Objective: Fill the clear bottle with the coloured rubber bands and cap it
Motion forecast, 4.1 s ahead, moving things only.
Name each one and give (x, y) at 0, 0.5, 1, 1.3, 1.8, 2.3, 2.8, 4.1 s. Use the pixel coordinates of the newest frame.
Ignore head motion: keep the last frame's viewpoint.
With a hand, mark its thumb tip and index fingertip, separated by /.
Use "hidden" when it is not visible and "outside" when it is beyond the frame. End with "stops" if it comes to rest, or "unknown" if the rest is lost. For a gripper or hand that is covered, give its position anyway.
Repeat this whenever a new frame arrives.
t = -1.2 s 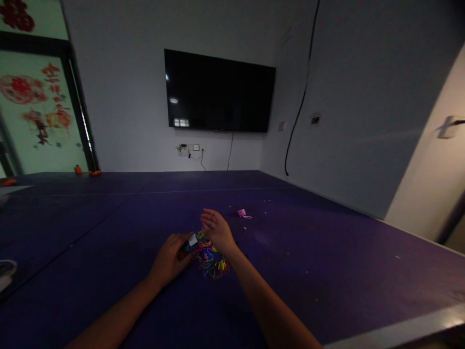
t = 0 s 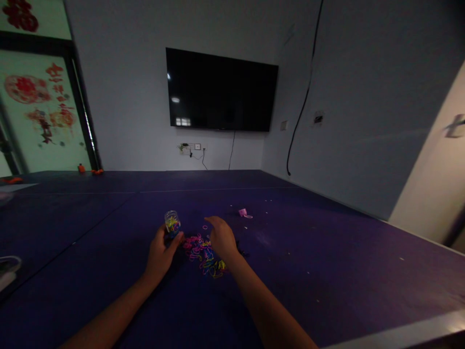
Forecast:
right hand: (213, 232)/(201, 220) (206, 237)/(201, 226) (201, 236)/(200, 238) (182, 249)/(181, 246) (208, 238)/(207, 258) (211, 233)/(205, 244) (199, 264)/(196, 294) (199, 243)/(196, 257)

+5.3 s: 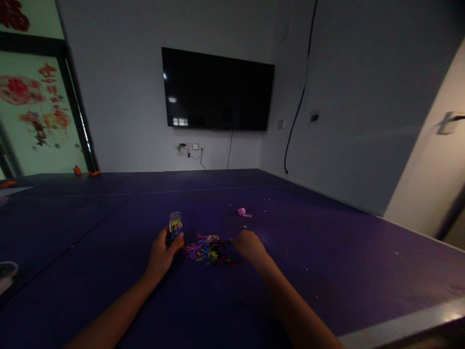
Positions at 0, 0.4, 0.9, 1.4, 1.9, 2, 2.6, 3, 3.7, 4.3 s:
small clear bottle: (175, 227) (176, 227) (179, 228) (190, 237) (193, 244) (193, 244) (195, 246) (195, 244) (198, 245) (193, 242)
left hand: (183, 234)/(178, 228) (184, 235)/(178, 228) (186, 237)/(180, 229) (191, 246)/(189, 232) (195, 254)/(196, 240) (196, 254)/(196, 240) (198, 256)/(199, 240) (199, 254)/(199, 239) (200, 256)/(200, 239) (199, 252)/(198, 236)
right hand: (230, 240)/(235, 247) (220, 230)/(218, 239) (207, 264)/(207, 237) (213, 249)/(206, 246) (216, 239)/(209, 240) (215, 238)/(210, 239) (211, 240)/(209, 236) (210, 237)/(207, 236) (210, 237)/(208, 236) (212, 234)/(212, 224)

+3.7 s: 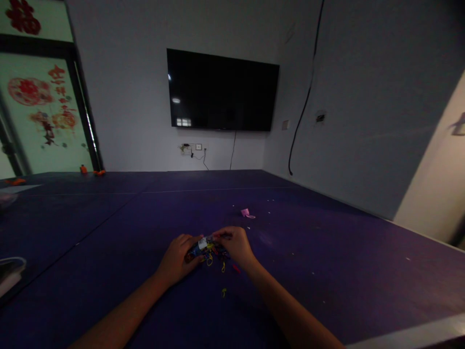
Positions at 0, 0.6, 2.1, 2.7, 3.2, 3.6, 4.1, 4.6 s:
small clear bottle: (201, 246) (197, 242) (185, 227) (186, 228) (186, 228) (183, 228) (186, 228) (187, 229)
pile of coloured rubber bands: (216, 252) (215, 252) (207, 249) (207, 248) (208, 248) (205, 249) (197, 248) (196, 248)
left hand: (204, 258)/(204, 240) (203, 253)/(201, 237) (190, 237)/(186, 229) stops
right hand: (214, 239)/(212, 237) (216, 235)/(216, 225) (218, 257)/(219, 270) (223, 234)/(221, 244) (223, 236)/(223, 248) (209, 256)/(213, 234) (194, 258)/(194, 242) (198, 244)/(198, 243)

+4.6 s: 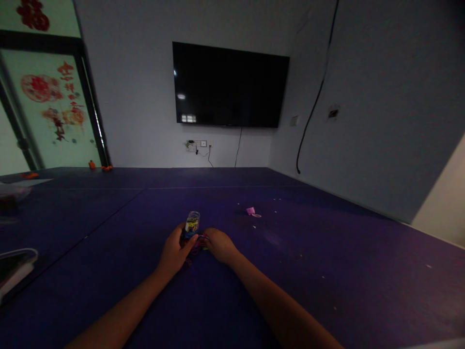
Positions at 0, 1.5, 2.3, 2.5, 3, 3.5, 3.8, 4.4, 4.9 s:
small clear bottle: (192, 226) (204, 240) (204, 240) (205, 240) (205, 240) (203, 239) stops
pile of coloured rubber bands: (201, 245) (216, 236) (215, 236) (215, 236) (213, 237) stops
left hand: (196, 236)/(192, 225) (203, 251)/(204, 241) (206, 251)/(205, 240) (207, 251)/(206, 239) (205, 250)/(206, 239) (205, 250)/(205, 239) (204, 249)/(204, 238) (202, 248)/(202, 238) (200, 248)/(203, 237)
right hand: (203, 241)/(202, 240) (221, 206)/(219, 207) (229, 204)/(222, 217) (227, 206)/(222, 220) (221, 210)/(216, 214) (219, 209)/(214, 220) (219, 210)/(214, 223) (209, 215)/(206, 214) (209, 213)/(205, 212)

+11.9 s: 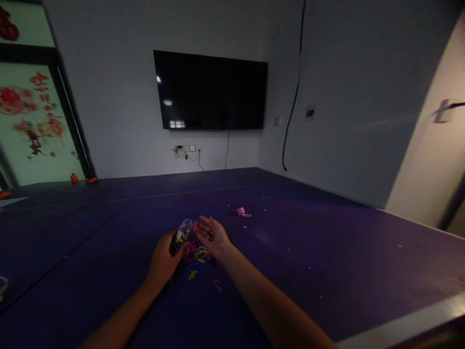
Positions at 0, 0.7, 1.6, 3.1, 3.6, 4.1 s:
small clear bottle: (182, 236) (192, 245) (177, 232) (184, 240) (187, 245) (164, 229)
left hand: (187, 243)/(181, 232) (195, 254)/(193, 239) (185, 241)/(180, 234) (187, 247)/(185, 234) (190, 253)/(190, 239) (172, 234)/(165, 229)
right hand: (209, 219)/(202, 219) (209, 212)/(197, 213) (190, 232)/(185, 221) (201, 223)/(189, 230) (195, 225)/(187, 219) (192, 230)/(187, 239)

